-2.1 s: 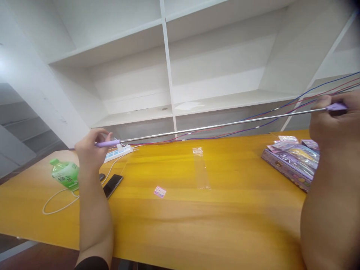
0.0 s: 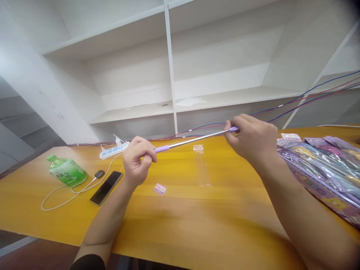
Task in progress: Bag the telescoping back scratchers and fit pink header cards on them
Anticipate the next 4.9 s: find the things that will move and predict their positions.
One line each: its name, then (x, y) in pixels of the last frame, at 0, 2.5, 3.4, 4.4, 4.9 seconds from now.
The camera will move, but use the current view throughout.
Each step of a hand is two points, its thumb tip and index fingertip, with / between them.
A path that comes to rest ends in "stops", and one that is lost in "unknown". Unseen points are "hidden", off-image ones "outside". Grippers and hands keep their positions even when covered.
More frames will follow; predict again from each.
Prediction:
purple telescoping back scratcher: (194, 140) (196, 165) (187, 155) (209, 133) (206, 146)
clear plastic sleeve bag: (201, 166) (201, 166) (201, 166) (201, 166) (190, 162)
right hand: (229, 122)/(233, 130) (223, 145)/(229, 155) (205, 147)/(207, 147) (207, 135)/(210, 143) (196, 157)/(199, 154)

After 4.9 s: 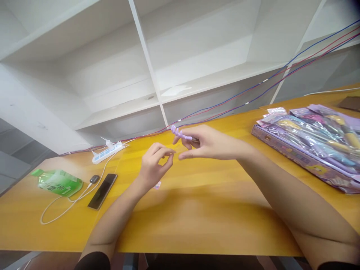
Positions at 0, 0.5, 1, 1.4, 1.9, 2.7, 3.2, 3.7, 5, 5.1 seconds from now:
purple telescoping back scratcher: (187, 137) (182, 150) (203, 138) (199, 139) (195, 138) (186, 140) (194, 137) (192, 137) (192, 145) (193, 147)
clear plastic sleeve bag: (175, 155) (172, 160) (179, 160) (177, 161) (162, 161) (151, 158) (156, 153) (156, 156) (162, 160) (163, 160)
left hand: (172, 156)/(176, 155) (170, 159)/(171, 160) (175, 188)/(178, 150) (180, 192)/(183, 158) (173, 175)/(167, 148) (165, 160)/(159, 145) (162, 161)/(158, 146) (160, 162)/(158, 145) (155, 154)/(163, 145) (159, 153)/(163, 146)
right hand: (177, 150)/(182, 146) (176, 160)/(173, 150) (177, 161)/(182, 165) (175, 164)/(181, 165) (174, 155)/(175, 156) (189, 147)/(180, 151) (182, 142)/(171, 133) (181, 142)/(178, 144) (179, 152)/(176, 149) (179, 155)/(176, 148)

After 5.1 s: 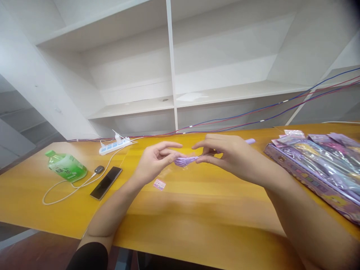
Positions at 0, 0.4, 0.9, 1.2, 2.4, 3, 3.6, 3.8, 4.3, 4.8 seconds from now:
purple telescoping back scratcher: (213, 152) (211, 158) (208, 160) (206, 157) (197, 158) (179, 168) (174, 170) (169, 175) (175, 175) (173, 178)
clear plastic sleeve bag: (181, 160) (182, 167) (179, 181) (175, 185) (178, 176) (171, 179) (167, 179) (166, 182) (173, 180) (172, 183)
left hand: (178, 153)/(181, 147) (185, 157)/(183, 153) (186, 165)/(185, 169) (188, 159)/(184, 165) (186, 160)/(184, 163) (179, 156)/(180, 158) (167, 145)/(168, 151) (166, 146)/(167, 152) (163, 147)/(166, 152) (169, 148)/(171, 154)
right hand: (197, 158)/(194, 151) (194, 164)/(190, 152) (188, 168)/(187, 159) (199, 158)/(200, 147) (214, 146)/(212, 136) (188, 161)/(191, 159) (188, 159)/(187, 148) (187, 164)/(179, 157) (187, 162)/(185, 158) (184, 165)/(179, 161)

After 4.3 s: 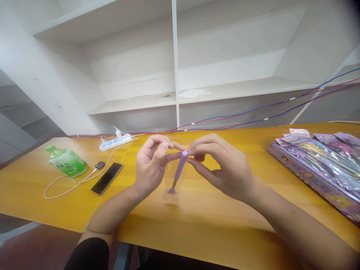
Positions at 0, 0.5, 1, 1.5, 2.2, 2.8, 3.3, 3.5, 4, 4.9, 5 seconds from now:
purple telescoping back scratcher: (178, 173) (176, 176) (186, 170) (182, 178) (178, 185) (179, 185) (178, 172) (178, 169) (179, 176) (185, 193) (186, 193)
clear plastic sleeve bag: (176, 178) (174, 181) (186, 174) (180, 184) (176, 194) (178, 194) (177, 176) (176, 173) (177, 181) (184, 201) (186, 201)
left hand: (166, 143)/(169, 148) (172, 145)/(174, 151) (177, 150)/(181, 151) (185, 155)/(184, 152) (186, 159)/(188, 149) (183, 159)/(186, 158) (186, 153)/(181, 147) (187, 156)/(183, 150) (186, 154)/(183, 150) (183, 157)/(179, 172) (183, 156)/(180, 172)
right hand: (191, 160)/(188, 156) (187, 162)/(182, 158) (191, 158)/(193, 144) (197, 153)/(187, 152) (197, 153)/(194, 162) (196, 160)/(192, 166) (193, 151)/(199, 153) (189, 155)/(200, 158) (183, 160)/(195, 166) (187, 161)/(190, 177) (187, 162)/(185, 176)

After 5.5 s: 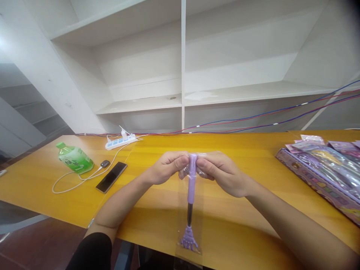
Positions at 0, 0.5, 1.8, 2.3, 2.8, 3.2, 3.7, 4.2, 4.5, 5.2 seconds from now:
purple telescoping back scratcher: (191, 201) (192, 210) (176, 137) (179, 151) (177, 171) (204, 216) (202, 224) (199, 228) (198, 229) (195, 231)
clear plastic sleeve bag: (191, 205) (191, 213) (175, 148) (183, 157) (181, 170) (204, 213) (201, 221) (198, 224) (198, 224) (195, 226)
pink header card: hidden hidden hidden hidden (215, 171) (205, 170) (201, 174) (201, 177) (203, 179) (210, 173)
left hand: (188, 157)/(186, 173) (188, 162)/(184, 174) (178, 145)/(175, 141) (181, 150)/(176, 151) unknown
right hand: (198, 162)/(196, 181) (201, 163)/(213, 182) unknown

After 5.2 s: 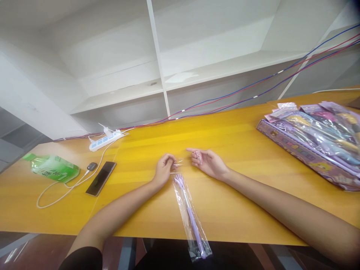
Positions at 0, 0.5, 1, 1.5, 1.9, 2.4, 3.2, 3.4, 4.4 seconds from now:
purple telescoping back scratcher: (190, 213) (190, 213) (192, 216) (193, 217) (193, 216) (194, 217) (195, 217) stops
clear plastic sleeve bag: (188, 208) (189, 210) (190, 211) (193, 212) (193, 212) (193, 213) (195, 213) (195, 214) (196, 216)
pink header card: (197, 157) (196, 159) (196, 160) (191, 156) (190, 156) (189, 156) (187, 162) stops
left hand: (175, 157)/(175, 161) (175, 158)/(179, 162) (176, 162)/(181, 161) (176, 161)/(182, 158) (174, 159)/(184, 158) (171, 158)/(185, 157) stops
right hand: (198, 151)/(187, 150) (193, 154)/(189, 154) (193, 157)/(193, 155) (192, 155)/(189, 151) (192, 155)/(190, 149) (192, 155)/(187, 151) (190, 159)/(186, 158) (190, 160)/(185, 159) (193, 159)/(186, 158)

